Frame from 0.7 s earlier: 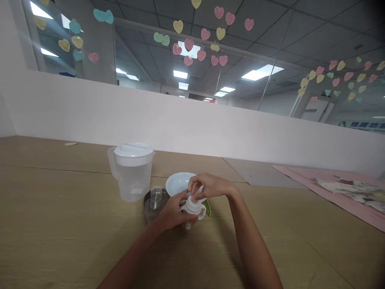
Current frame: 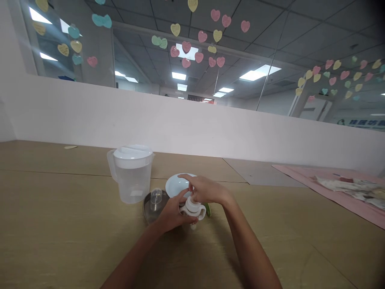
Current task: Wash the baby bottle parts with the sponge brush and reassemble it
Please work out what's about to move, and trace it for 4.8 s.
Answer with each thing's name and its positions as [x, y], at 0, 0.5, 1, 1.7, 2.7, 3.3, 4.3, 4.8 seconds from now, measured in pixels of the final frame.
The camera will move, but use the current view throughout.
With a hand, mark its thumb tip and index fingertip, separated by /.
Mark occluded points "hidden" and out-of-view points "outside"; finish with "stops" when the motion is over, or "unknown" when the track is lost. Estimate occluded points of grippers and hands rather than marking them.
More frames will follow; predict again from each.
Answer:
clear bottle cap: [156, 199] [156, 199] [156, 199] [156, 199] [156, 199] [157, 193] [174, 187] [180, 186]
left hand: [198, 221]/[193, 191] [198, 221]/[190, 203] [198, 221]/[192, 202] [197, 222]/[189, 202] [197, 220]/[192, 200] [159, 192]/[161, 187] [169, 193]/[168, 188] [178, 199]/[173, 186]
right hand: [196, 198]/[179, 179] [194, 198]/[200, 199] [199, 198]/[191, 202] [187, 207]/[188, 192] [184, 204]/[189, 198] [179, 200]/[186, 192] [186, 183]/[176, 177] [185, 191]/[175, 176]

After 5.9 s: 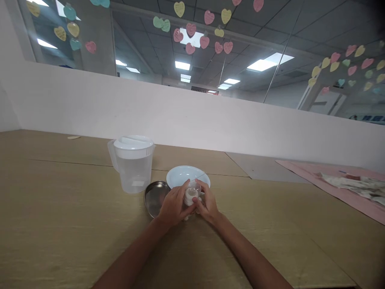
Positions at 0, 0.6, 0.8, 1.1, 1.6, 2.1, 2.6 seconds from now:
clear bottle cap: [192, 191] [192, 192] [192, 192] [193, 192] [192, 192] [194, 193] [203, 184]
left hand: [194, 204]/[190, 181] [193, 203]/[189, 190] [193, 202]/[189, 193] [192, 203]/[190, 190] [194, 209]/[191, 182] [192, 211]/[193, 186] [195, 211]/[192, 182]
right hand: [192, 199]/[195, 182] [192, 198]/[194, 182] [192, 198]/[194, 182] [192, 199]/[195, 181] [191, 201]/[194, 179] [192, 199]/[196, 182] [204, 186]/[204, 174]

